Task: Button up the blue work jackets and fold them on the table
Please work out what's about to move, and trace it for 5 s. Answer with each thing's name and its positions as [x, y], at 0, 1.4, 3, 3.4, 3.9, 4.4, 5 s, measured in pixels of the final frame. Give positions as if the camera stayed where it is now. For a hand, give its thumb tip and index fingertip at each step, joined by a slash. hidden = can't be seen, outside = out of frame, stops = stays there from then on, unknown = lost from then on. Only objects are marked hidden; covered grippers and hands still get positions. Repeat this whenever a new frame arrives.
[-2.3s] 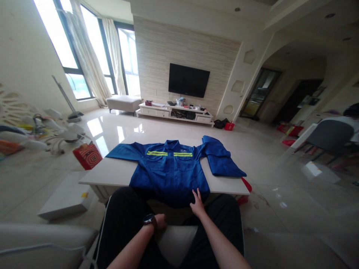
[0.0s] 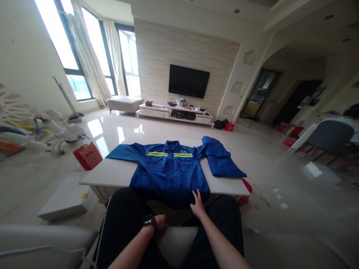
right hand: [192, 205]/[192, 191] [192, 205]/[192, 191] [193, 206]/[192, 191] [192, 206]/[192, 191] [191, 205]/[191, 190] [182, 185]/[179, 175] [168, 182]/[162, 174]

